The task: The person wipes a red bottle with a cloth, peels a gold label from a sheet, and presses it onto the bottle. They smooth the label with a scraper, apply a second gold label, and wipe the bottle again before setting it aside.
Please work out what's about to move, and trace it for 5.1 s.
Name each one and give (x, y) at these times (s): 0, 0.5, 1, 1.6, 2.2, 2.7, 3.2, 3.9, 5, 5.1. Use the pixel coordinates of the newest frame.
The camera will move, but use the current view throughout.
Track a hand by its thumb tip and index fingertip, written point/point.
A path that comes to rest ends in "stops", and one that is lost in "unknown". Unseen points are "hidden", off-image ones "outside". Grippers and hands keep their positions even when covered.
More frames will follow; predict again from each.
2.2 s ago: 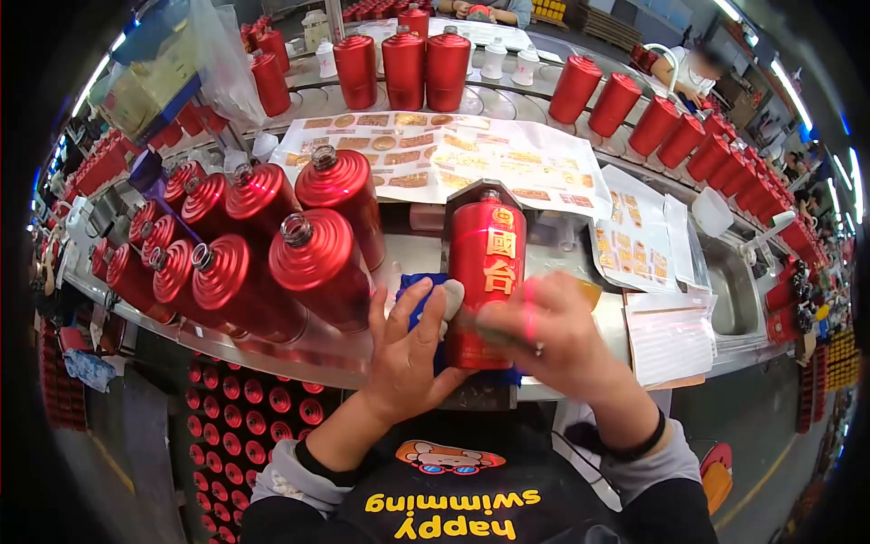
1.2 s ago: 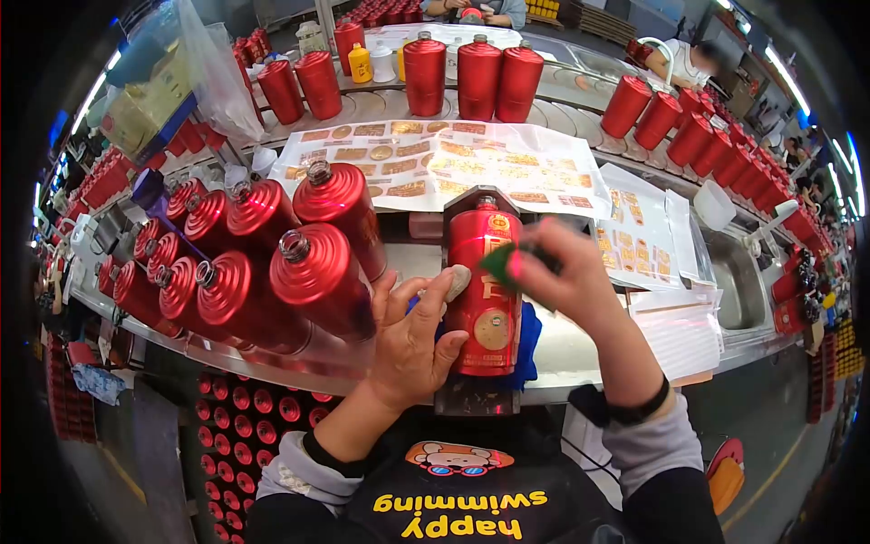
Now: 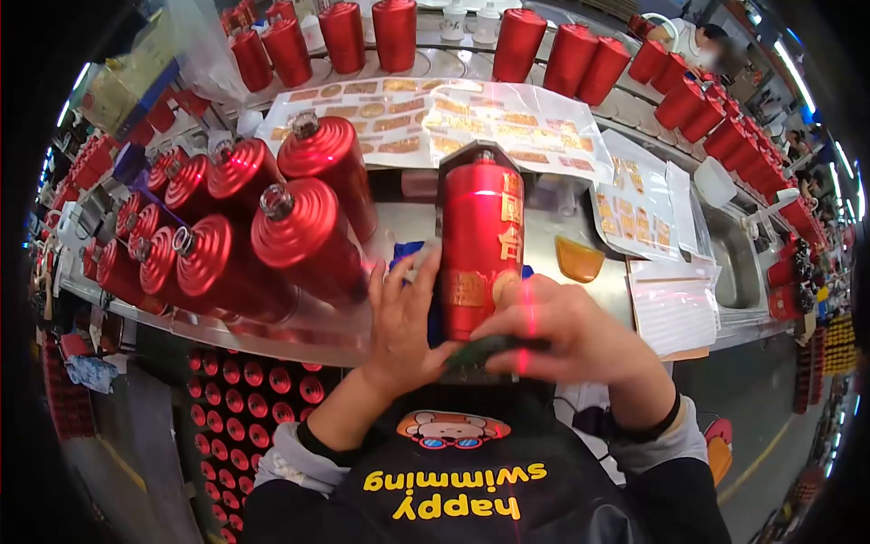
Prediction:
dark green scraper: (483, 352) (465, 368) (485, 341) (525, 314) hidden hidden hidden hidden hidden hidden
right hand: (497, 371)/(485, 346) (493, 371)/(468, 353) (497, 346)/(478, 327) (526, 317)/(534, 263) (660, 293)/(658, 276) (661, 271)/(668, 263) (668, 299)/(657, 290) (632, 295)/(626, 278) (627, 285)/(630, 280) (635, 283)/(639, 274)

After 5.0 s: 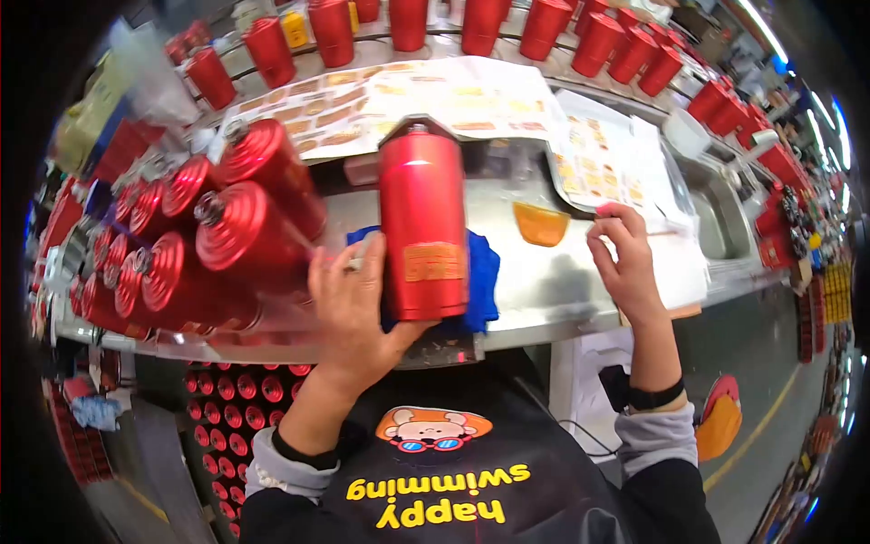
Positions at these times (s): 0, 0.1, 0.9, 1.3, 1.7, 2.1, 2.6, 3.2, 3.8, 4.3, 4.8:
thin gold label strip: hidden hidden hidden (518, 274) (447, 313) (433, 325) (430, 317) (439, 315) (429, 311) (434, 310) (438, 312)
left hand: (435, 316)/(378, 236) (433, 316)/(379, 236) (435, 318)/(372, 237) (431, 321)/(375, 244) (439, 316)/(427, 304) (412, 330)/(407, 319) (405, 330)/(403, 321) (428, 316)/(426, 300) (404, 310)/(385, 302) (405, 307)/(385, 296) (412, 310)/(386, 293)
right hand: (593, 243)/(596, 236) (604, 240)/(606, 230) (609, 237)/(610, 233) (531, 270)/(535, 264) (455, 311)/(455, 295) (448, 332)/(455, 316) (449, 322)/(461, 312) (444, 328)/(456, 317) (454, 313)/(463, 307) (463, 314)/(471, 308) (465, 318)/(474, 311)

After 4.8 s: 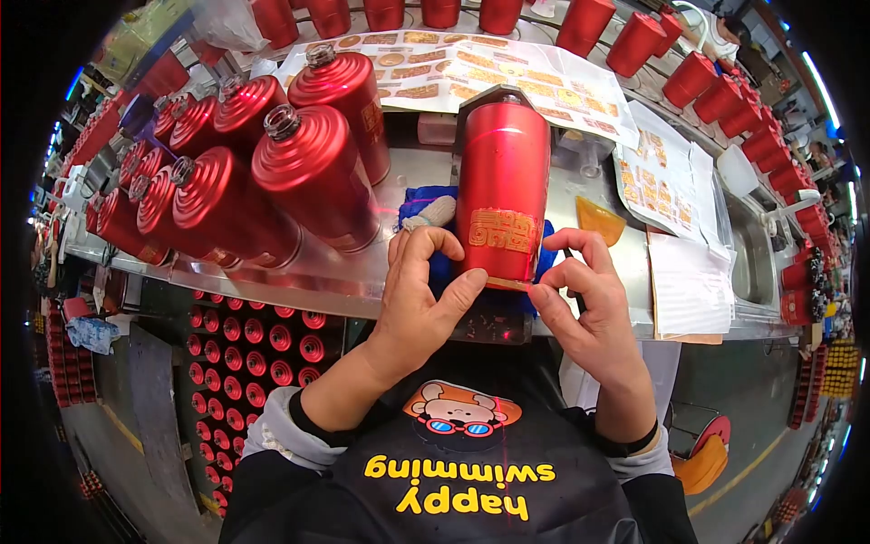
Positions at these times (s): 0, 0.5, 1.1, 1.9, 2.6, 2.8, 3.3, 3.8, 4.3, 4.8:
thin gold label strip: (507, 284) (518, 291) (504, 283) (502, 282) (540, 288) (527, 286) (538, 287) (536, 286) (527, 286) (534, 285)
left hand: (480, 277)/(453, 254) (504, 287)/(503, 275) (474, 275)/(456, 271) (449, 268)/(436, 257) (499, 316)/(518, 312) (487, 312)/(503, 303) (486, 308)/(508, 306) (488, 307)/(506, 302) (482, 303)/(501, 296) (491, 312)/(510, 310)
right hand: (533, 295)/(543, 291) (527, 300)/(541, 295) (531, 289)/(541, 289) (531, 292)/(540, 292) (554, 301)/(565, 299) (558, 296)/(570, 296) (567, 299)/(576, 300) (566, 296)/(576, 299) (561, 297)/(569, 301) (557, 292)/(564, 297)

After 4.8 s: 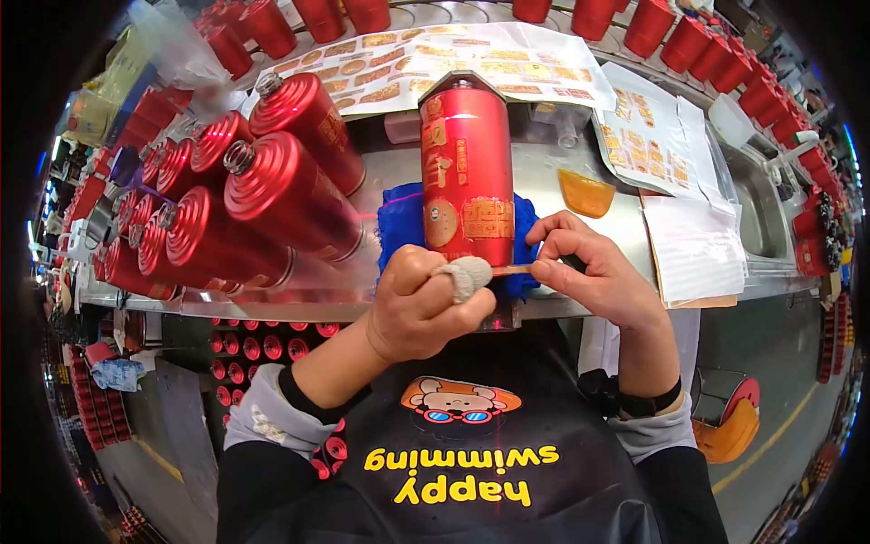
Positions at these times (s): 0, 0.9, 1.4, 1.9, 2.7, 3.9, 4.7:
dark green scraper: (572, 262) (568, 263) (565, 263) (564, 264) (559, 266) (537, 292) (540, 293)
thin gold label strip: (510, 269) (513, 269) (514, 268) (510, 268) hidden (453, 272) (453, 272)
left hand: (470, 302)/(485, 298) (475, 303)/(494, 299) (478, 304)/(498, 300) (472, 299)/(490, 295) (488, 303)/(501, 294) (476, 265)/(455, 232) (482, 263)/(460, 225)
right hand: (535, 273)/(545, 277) (529, 273)/(541, 275) (528, 276)/(536, 274) (523, 276)/(534, 276) (517, 278)/(528, 274) (537, 278)/(520, 250) (540, 278)/(524, 254)

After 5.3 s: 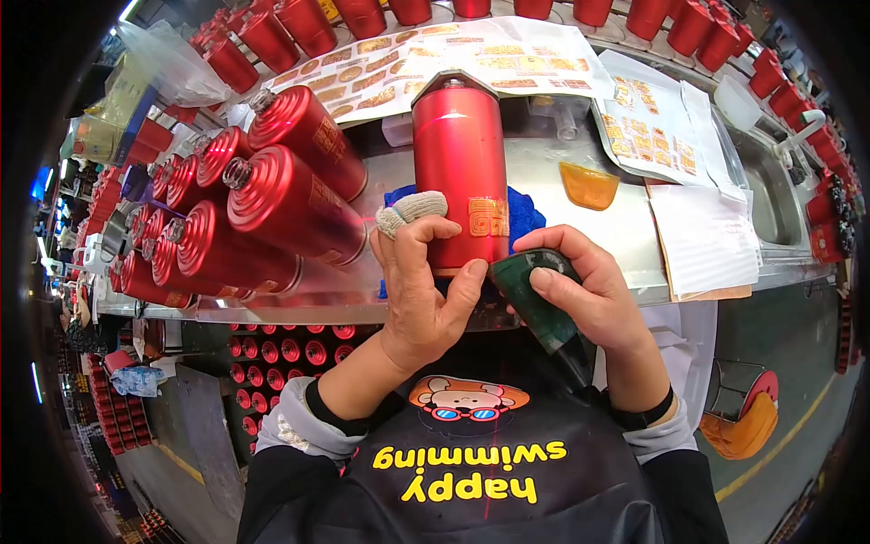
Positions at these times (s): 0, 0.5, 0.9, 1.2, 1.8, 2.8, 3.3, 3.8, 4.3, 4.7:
dark green scraper: (534, 291) (534, 292) (534, 291) (535, 292) (535, 292) (547, 288) (483, 287) stops
thin gold label strip: (446, 272) (446, 272) (445, 272) (444, 272) (443, 272) (499, 268) (461, 272) stops
left hand: (476, 263)/(450, 225) (476, 263)/(451, 226) (477, 264)/(449, 225) (475, 263)/(447, 226) (473, 262)/(446, 225) (465, 306)/(477, 299) (424, 299)/(423, 286) (457, 280)/(431, 214) (465, 274)/(427, 199) (469, 271)/(427, 200)
right hand: (533, 275)/(518, 250) (533, 277)/(517, 253) (533, 277)/(518, 253) (535, 277)/(521, 247) (536, 277)/(520, 254) (548, 270)/(535, 244) (514, 296)/(505, 287) (517, 305)/(501, 295) stops

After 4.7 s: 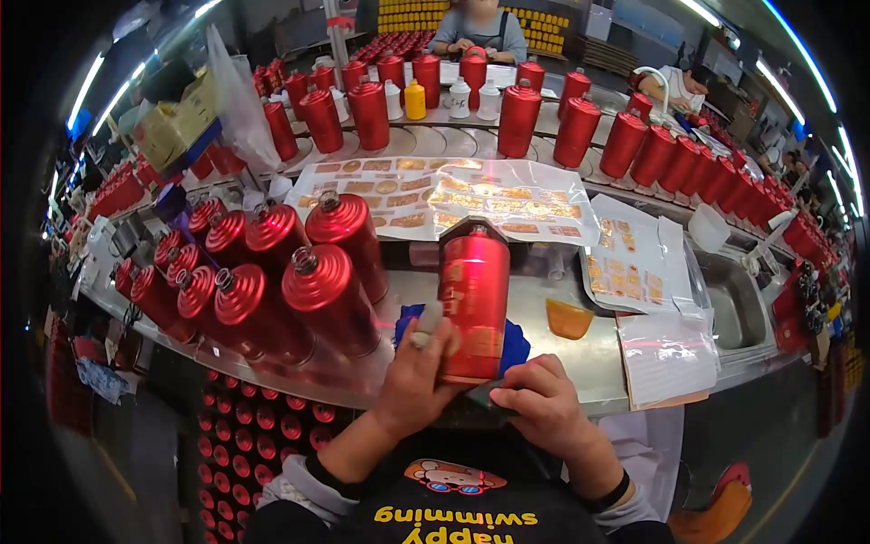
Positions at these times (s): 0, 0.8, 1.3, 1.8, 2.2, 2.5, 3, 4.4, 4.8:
dark green scraper: (484, 394) (486, 395) (489, 397) (506, 390) (524, 399) hidden hidden hidden (799, 416)
long white cover paper: (674, 261) (674, 261) (674, 261) (674, 261) (674, 261) (674, 261) (673, 261) (689, 272) (769, 374)
left hand: (469, 379)/(449, 322) (465, 380)/(441, 315) (483, 384)/(460, 314) (469, 388)/(434, 316) (461, 380)/(435, 315) (477, 381)/(475, 327) (463, 384)/(461, 333) (463, 383)/(449, 333) (451, 375)/(431, 324)
right hand: (506, 405)/(498, 396) (506, 405)/(498, 396) (509, 407)/(499, 395) (514, 408)/(510, 390) (528, 400)/(527, 379) (681, 303)/(665, 295) (694, 297)/(685, 289) (731, 241)/(729, 239) (815, 397)/(813, 395)

